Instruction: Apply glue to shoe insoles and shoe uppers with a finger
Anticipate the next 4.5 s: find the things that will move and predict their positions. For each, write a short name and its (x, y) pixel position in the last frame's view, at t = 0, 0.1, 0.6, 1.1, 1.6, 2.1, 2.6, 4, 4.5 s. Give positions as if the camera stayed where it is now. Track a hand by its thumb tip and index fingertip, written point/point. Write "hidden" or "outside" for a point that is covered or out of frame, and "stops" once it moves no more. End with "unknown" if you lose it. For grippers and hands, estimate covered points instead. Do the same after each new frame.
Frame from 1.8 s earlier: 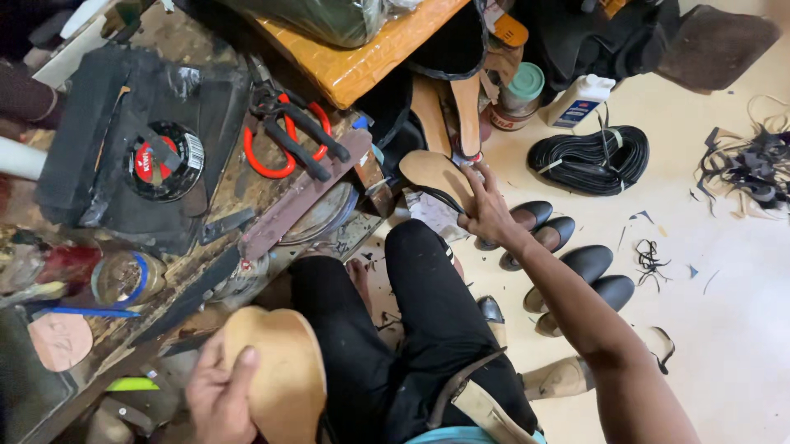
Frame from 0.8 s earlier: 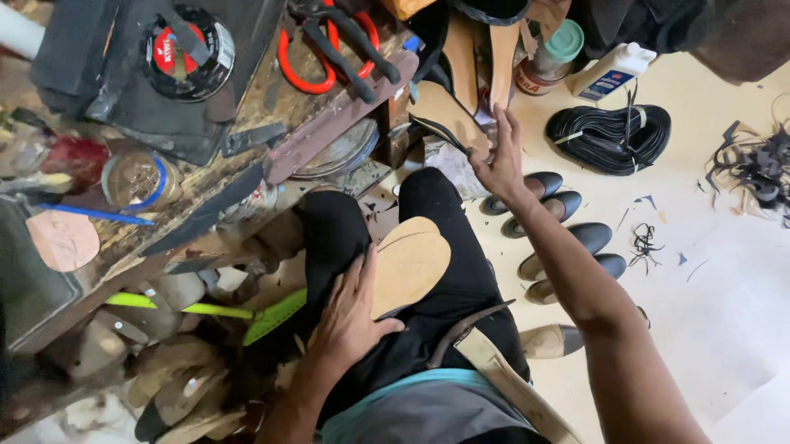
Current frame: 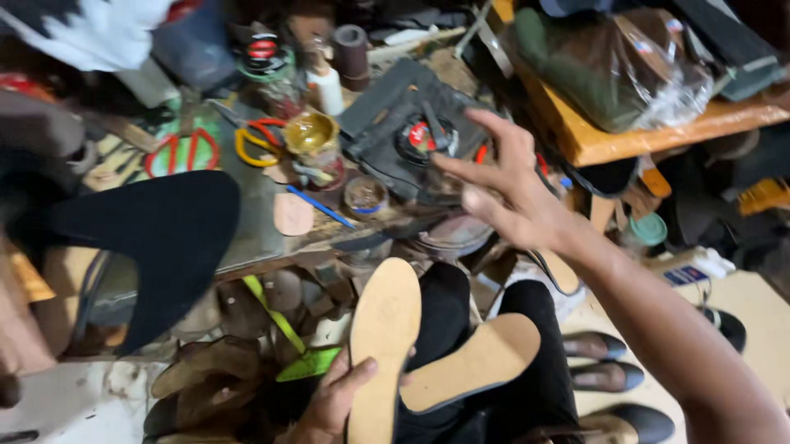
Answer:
tan insole with black edging: (380, 352) (377, 352) (376, 356) (359, 347) (340, 357) (355, 354) (413, 356) (403, 381) (383, 380)
left hand: (370, 361)/(380, 335) (360, 362)/(391, 341) (337, 366)/(386, 357) (322, 354)/(367, 331) (301, 349)/(341, 321) (316, 343)/(355, 315) (378, 344)/(411, 321) (369, 441)/(428, 409) (360, 370)/(394, 354)
right hand: (468, 198)/(442, 155) (396, 161)/(369, 137) (243, 132)/(286, 128) (240, 134)/(300, 151) (305, 96)/(314, 108) (382, 170)/(351, 187) (448, 318)/(414, 284) (501, 333)/(461, 292) (534, 318)/(488, 281)

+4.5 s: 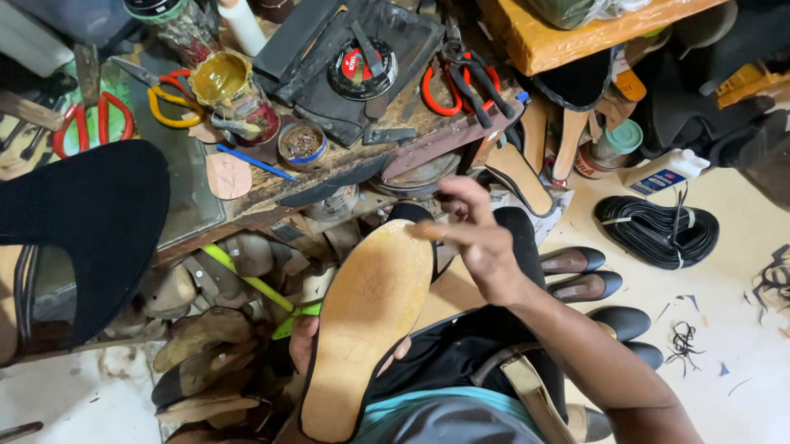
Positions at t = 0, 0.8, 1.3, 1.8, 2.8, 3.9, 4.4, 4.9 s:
tan insole with black edging: (364, 327) (361, 306) (381, 318) (302, 310) (266, 277) (330, 232) (244, 241) (294, 362)
left hand: (339, 321)/(372, 302) (323, 332)/(391, 290) (345, 318)/(395, 286) (261, 319)/(302, 274) (230, 300)/(258, 261) (297, 250)/(335, 213) (231, 275)/(251, 227) (234, 338)/(315, 311)
right hand: (481, 251)/(434, 218) (404, 306)/(397, 280) (395, 295)/(373, 237) (280, 154)/(255, 139) (223, 85)/(242, 101) (376, 349)/(336, 328) (343, 366)/(316, 316) (307, 253)/(245, 175)

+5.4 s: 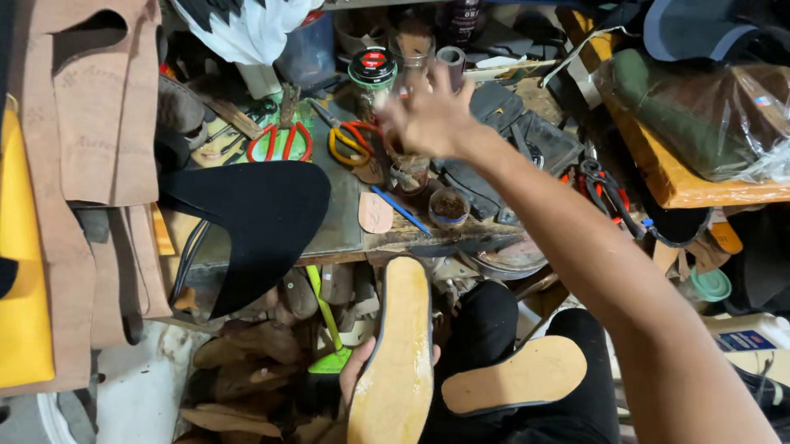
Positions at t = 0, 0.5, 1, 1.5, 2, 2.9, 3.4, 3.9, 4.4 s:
tan insole with black edging: (397, 358) (408, 347) (453, 363) (473, 344) (473, 335) (472, 353) (459, 323) (472, 317) (476, 313)
left hand: (369, 336)/(406, 319) (382, 327)/(422, 313) (429, 343)/(446, 291) (428, 304)/(460, 271) (457, 310)/(465, 276) (451, 333)/(499, 324) (428, 294)/(481, 279) (423, 284)/(494, 270) (430, 279)/(494, 268)
right hand: (381, 116)/(415, 137) (441, 127)/(442, 156) (494, 285)/(454, 268) (507, 355)/(470, 330) (503, 394)/(466, 365) (564, 317)/(519, 293) (525, 407)/(492, 370) (539, 402)/(490, 354) (492, 439)/(448, 397)

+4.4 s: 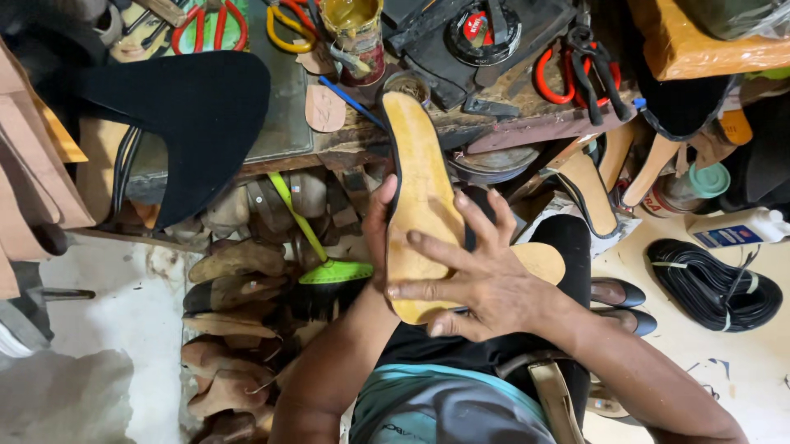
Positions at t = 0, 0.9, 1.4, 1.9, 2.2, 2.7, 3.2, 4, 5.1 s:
tan insole with black edging: (422, 207) (379, 174) (365, 178) (416, 231) (426, 268) (358, 274) (281, 303) (232, 277) (246, 281)
tan insole with black edging: (525, 268) (525, 268) (525, 268) (525, 268) (525, 268) (525, 268) (525, 268) (525, 268) (399, 279)
left hand: (370, 172)/(443, 156) (336, 146)/(383, 119) (317, 172)/(356, 131) (381, 234)/(427, 204) (401, 269)/(432, 218) (309, 268)/(359, 249) (250, 307)/(268, 296) (204, 284)/(213, 273) (457, 283)/(458, 258)
right hand: (429, 327)/(388, 291) (422, 280)/(414, 249) (430, 292)/(414, 264) (466, 224)/(452, 194) (492, 221)/(462, 167) (514, 256)/(514, 230) (539, 267)/(546, 246) (503, 265)/(504, 242) outside

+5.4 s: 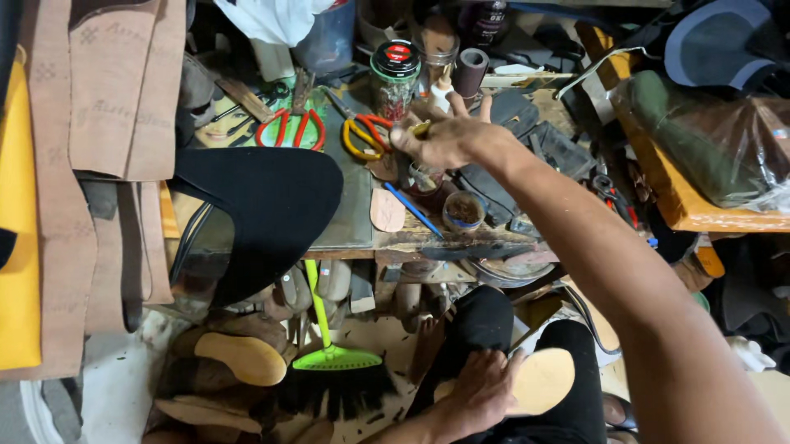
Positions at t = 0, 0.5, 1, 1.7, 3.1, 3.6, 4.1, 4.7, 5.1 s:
tan insole with black edging: (518, 385) (438, 379) (421, 358) (437, 366) (435, 361) (466, 389) (470, 357) (445, 313) (385, 310)
left hand: (509, 403)/(524, 355) (447, 396)/(452, 341) (407, 340)/(452, 322) (427, 351)/(456, 326) (431, 343)/(458, 321) (476, 385)/(502, 345) (455, 319)/(501, 311) (438, 302)/(472, 285) (379, 326)/(405, 292)
right hand: (393, 129)/(408, 120) (468, 111)/(470, 145) (503, 157)/(490, 180) (533, 346)/(487, 322) (559, 394)/(523, 353) (587, 347)/(535, 306) (522, 407)/(489, 353) outside/(488, 390) (506, 160)/(468, 145)

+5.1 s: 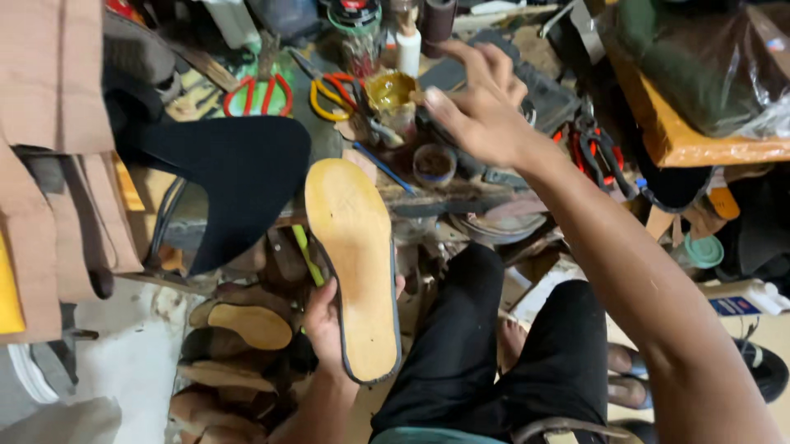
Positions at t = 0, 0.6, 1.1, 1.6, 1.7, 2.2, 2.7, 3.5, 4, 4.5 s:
tan insole with black edging: (358, 269) (351, 237) (408, 227) (444, 234) (441, 234) (369, 218) (349, 315) (369, 297) (416, 302) (440, 292)
left hand: (333, 280)/(360, 247) (326, 254)/(350, 223) (388, 248)/(401, 221) (415, 249)/(442, 224) (415, 245)/(438, 219) (376, 259)/(363, 217) (317, 295)/(371, 282) (333, 285)/(385, 261) (380, 298)/(431, 268) (383, 269)/(446, 242)
right hand: (431, 101)/(409, 92) (399, 61)/(416, 91) (442, 300)/(404, 283) (470, 366)/(433, 335) (469, 363)/(434, 325) (435, 347)/(437, 274) (442, 204)/(408, 130) (401, 68)/(415, 89) (451, 226)/(418, 212) (458, 301)/(427, 276)

